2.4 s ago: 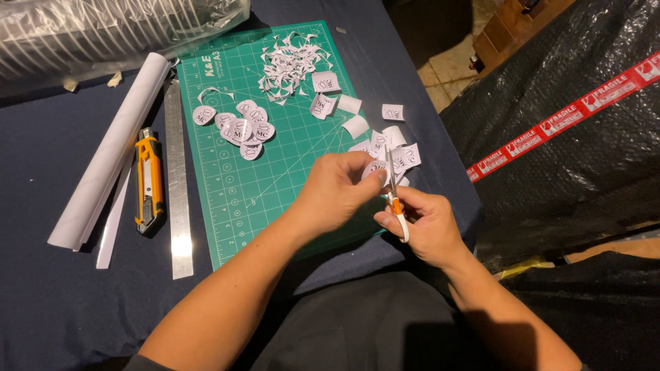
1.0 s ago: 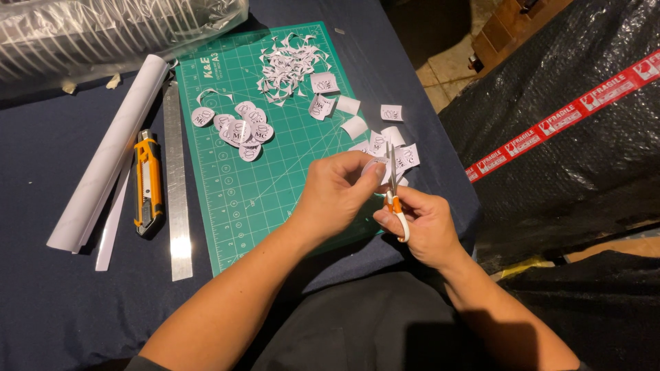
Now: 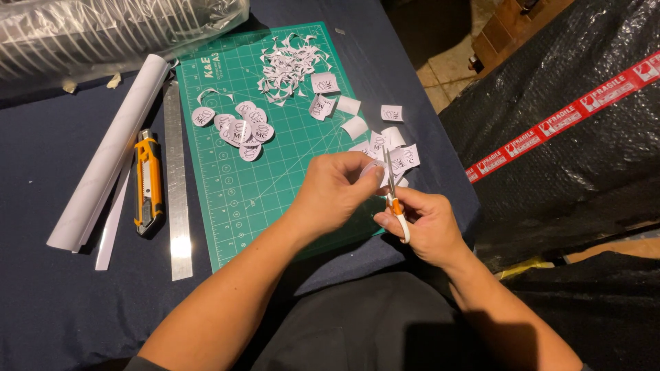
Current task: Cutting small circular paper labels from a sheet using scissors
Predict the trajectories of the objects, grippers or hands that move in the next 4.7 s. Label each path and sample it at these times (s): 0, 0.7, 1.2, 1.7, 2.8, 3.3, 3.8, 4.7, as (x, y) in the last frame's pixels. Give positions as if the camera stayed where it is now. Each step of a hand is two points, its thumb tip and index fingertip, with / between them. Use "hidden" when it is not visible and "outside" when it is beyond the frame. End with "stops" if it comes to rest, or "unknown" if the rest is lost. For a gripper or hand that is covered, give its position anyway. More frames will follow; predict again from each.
orange and white scissors: (395, 201) (394, 203) (395, 204) (395, 206) (395, 210) (396, 211) (422, 184) (427, 182)
round paper label: (374, 173) (373, 175) (371, 177) (369, 181) (368, 185) (369, 187) (351, 163) (228, 106)
left hand: (380, 170)/(384, 178) (380, 173)/(383, 180) (380, 175)/(381, 185) (372, 182)/(373, 191) (372, 189)/(375, 196) (371, 192)/(375, 197) (342, 167)/(353, 150) (332, 115)/(334, 101)
right hand: (379, 216)/(378, 192) (380, 219)/(379, 194) (380, 221)/(378, 195) (382, 226)/(380, 200) (384, 231)/(379, 205) (385, 232)/(379, 205) (402, 198)/(405, 177) (405, 195)/(409, 171)

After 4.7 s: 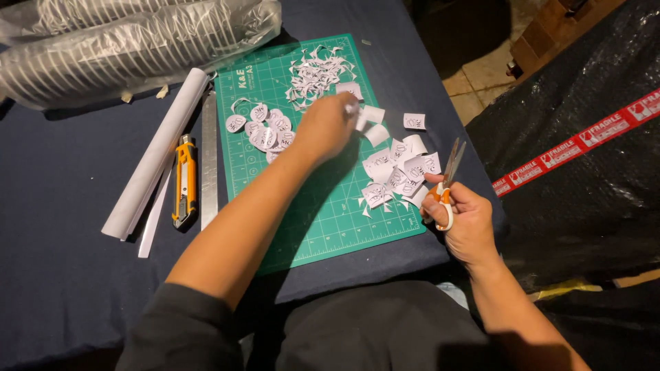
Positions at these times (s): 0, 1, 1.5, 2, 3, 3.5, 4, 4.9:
orange and white scissors: (445, 189) (394, 197) (434, 173) (450, 164) (439, 155) (445, 167) (413, 197) (414, 197)
square printed paper label: (351, 109) (382, 174) (399, 170) (411, 184) (407, 172) (403, 170) (393, 168) (393, 169)
left hand: (353, 121)/(356, 108) (387, 166)/(406, 150) (392, 166)/(393, 149) (413, 187)/(418, 168) (407, 179)/(405, 176) (406, 177)/(404, 171) (403, 171)/(402, 164) (399, 174)/(399, 170)
right hand: (422, 201)/(428, 177) (380, 215)/(386, 187) (407, 186)/(422, 163) (422, 176)/(442, 151) (411, 170)/(430, 145) (421, 179)/(433, 159) (397, 214)/(400, 191) (400, 212)/(399, 186)

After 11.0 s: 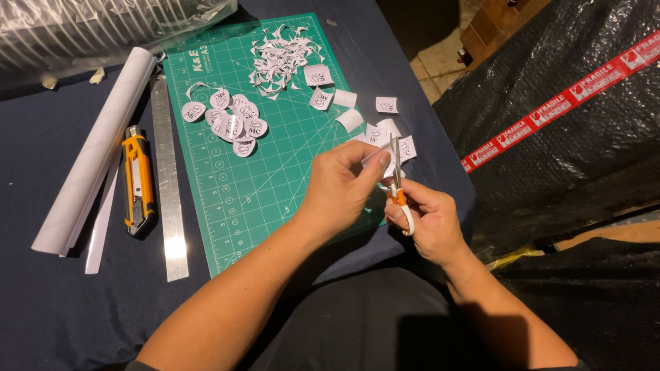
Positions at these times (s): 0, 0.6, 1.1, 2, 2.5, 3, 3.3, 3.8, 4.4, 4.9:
left hand: (387, 155)/(392, 163) (386, 155)/(389, 162) (382, 154)/(386, 163) (386, 162)/(386, 177) (386, 161)/(389, 174) (380, 156)/(385, 167) (381, 154)/(387, 167) (384, 156)/(389, 169) (385, 163)/(385, 174) (383, 166)/(382, 178)

